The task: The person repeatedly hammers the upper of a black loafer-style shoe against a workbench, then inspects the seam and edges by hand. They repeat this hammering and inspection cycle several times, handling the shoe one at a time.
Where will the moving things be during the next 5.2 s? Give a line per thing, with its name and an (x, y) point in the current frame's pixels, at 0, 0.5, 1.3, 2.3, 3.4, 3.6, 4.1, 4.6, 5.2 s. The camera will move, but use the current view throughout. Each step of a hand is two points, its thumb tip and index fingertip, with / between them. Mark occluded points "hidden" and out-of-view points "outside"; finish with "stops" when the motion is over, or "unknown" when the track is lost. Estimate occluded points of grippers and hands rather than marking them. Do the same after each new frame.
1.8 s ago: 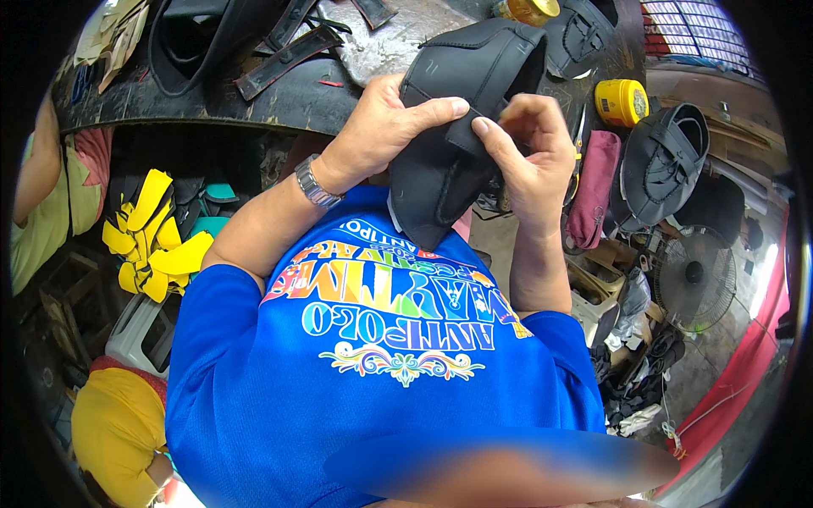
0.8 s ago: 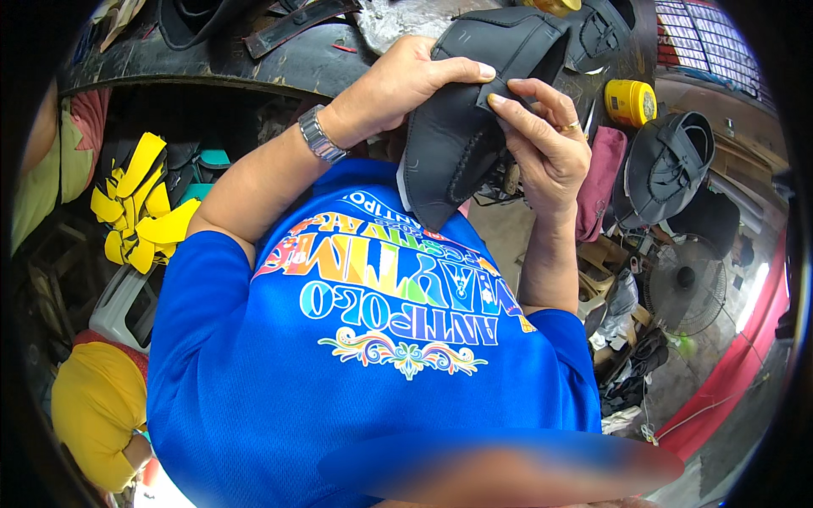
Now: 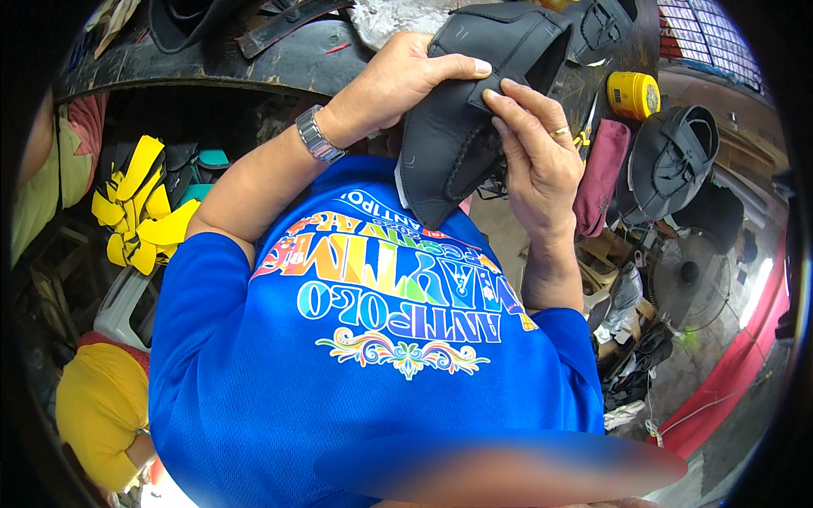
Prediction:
black loafer shoe upper: (467, 105) (460, 103) (449, 99) (446, 99) (456, 111) (457, 110) (455, 107) (452, 106) (448, 105)
left hand: (483, 70)/(487, 70) (474, 98)/(479, 76) (430, 78)/(437, 60) (374, 23)/outside (455, 127)/(435, 118) (455, 122)/(434, 114) (456, 119)/(440, 111) (456, 115)/(441, 109) (450, 110)/(420, 110)
right hand: (495, 123)/(487, 96) (471, 146)/(481, 108) (517, 124)/(529, 105) (502, 119)/(524, 101) (489, 124)/(480, 94) (489, 124)/(485, 91) (487, 123)/(484, 91) (484, 124)/(482, 92) (496, 124)/(484, 89)

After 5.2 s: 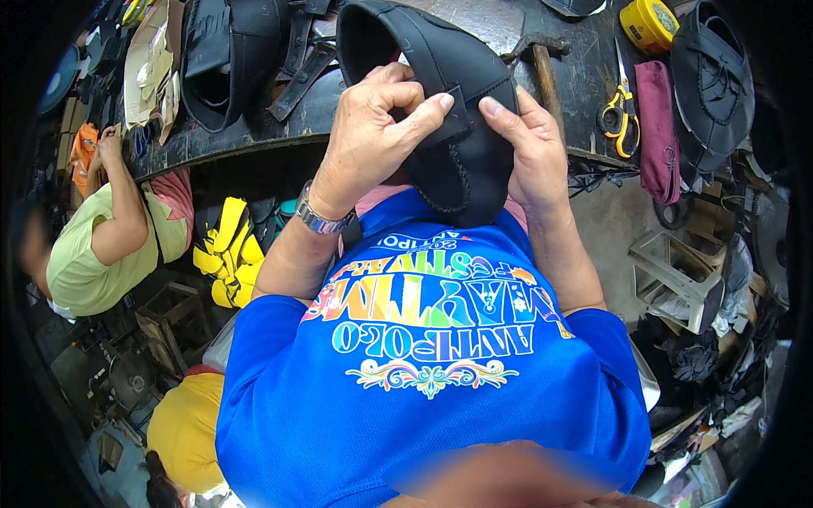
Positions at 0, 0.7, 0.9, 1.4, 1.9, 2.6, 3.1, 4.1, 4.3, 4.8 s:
left hand: (444, 108)/(423, 118) (437, 93)/(425, 102) (439, 94)/(426, 103) (447, 124)/(442, 99) (438, 116)/(445, 101) (443, 115)/(450, 100) (446, 114)/(446, 101) stops
right hand: (490, 104)/(470, 76) (472, 128)/(474, 101) (466, 137)/(468, 112) (483, 121)/(474, 103) (482, 117)/(482, 87) (470, 118)/(473, 104) (468, 121)/(474, 116) (482, 126)/(466, 109) (484, 123)/(477, 108) (474, 118)/(476, 101)

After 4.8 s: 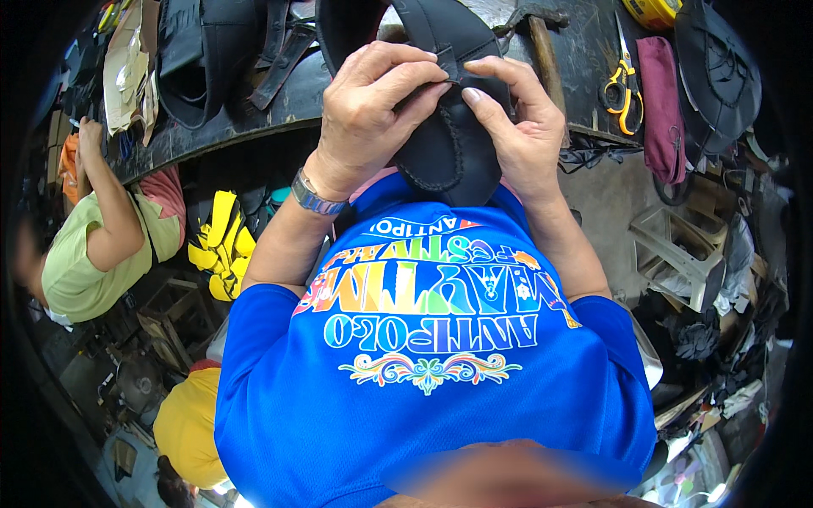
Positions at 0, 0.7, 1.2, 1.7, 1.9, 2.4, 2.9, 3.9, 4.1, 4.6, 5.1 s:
black loafer shoe upper: (434, 76) (432, 79) (427, 79) (427, 86) (426, 87) (426, 82) (430, 83) (424, 89) (425, 89) (419, 89) (414, 94)
left hand: (441, 90)/(439, 75) (439, 90)/(436, 75) (441, 87)/(435, 72) (438, 96)/(433, 86) (433, 100)/(430, 90) (427, 91)/(420, 71) (427, 81)/(367, 12) (445, 56)/(447, 60) (448, 57)/(446, 67) (452, 95)/(447, 73) (434, 90)/(435, 68)
right hand: (468, 95)/(469, 76) (455, 99)/(457, 89) (463, 117)/(452, 91) (495, 95)/(505, 54) (480, 93)/(468, 64) (451, 97)/(445, 80) (451, 97)/(443, 73) (468, 87)/(475, 72) (470, 77)/(471, 70) (454, 60)/(485, 13) (455, 118)/(443, 76)

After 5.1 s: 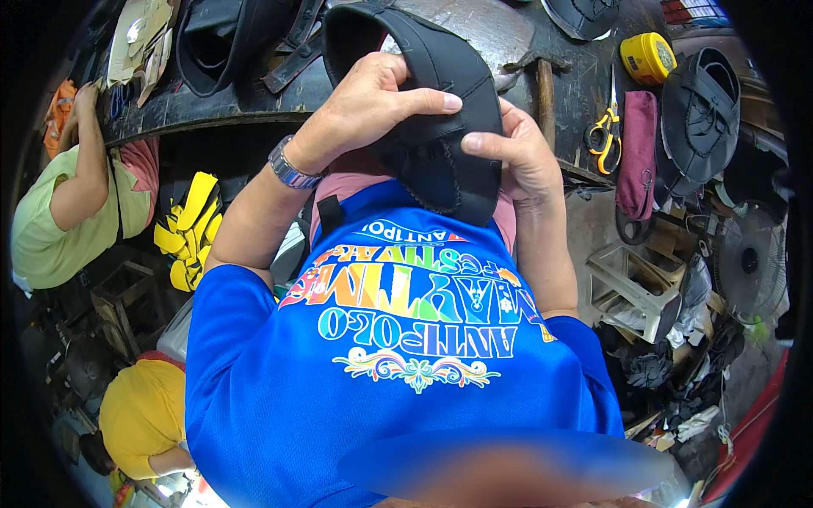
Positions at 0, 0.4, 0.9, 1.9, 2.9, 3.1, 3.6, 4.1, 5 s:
black loafer shoe upper: (429, 108) (432, 108) (433, 109) (441, 113) (440, 103) (438, 100) (449, 55) (426, 11) (430, 35)
wooden-handled hammer: (546, 94) (546, 94) (546, 94) (546, 94) (546, 94) (546, 94) (546, 94) (546, 94) (478, 29)
left hand: (450, 108)/(451, 89) (453, 95)/(453, 79) (459, 95)/(457, 81) (388, 107)/(407, 90) (376, 68)/(396, 53) (379, 65)/(400, 54) (356, 12)/(397, 13) outside (355, 6)/outside
right hand: (465, 136)/(457, 98) (455, 138)/(453, 102) (457, 119)/(451, 101) (513, 105)/(494, 83) (512, 104)/(490, 78) (506, 99)/(484, 78) (514, 67)/(506, 35) (450, 55)/(430, 33) (485, 54)/(482, 19)

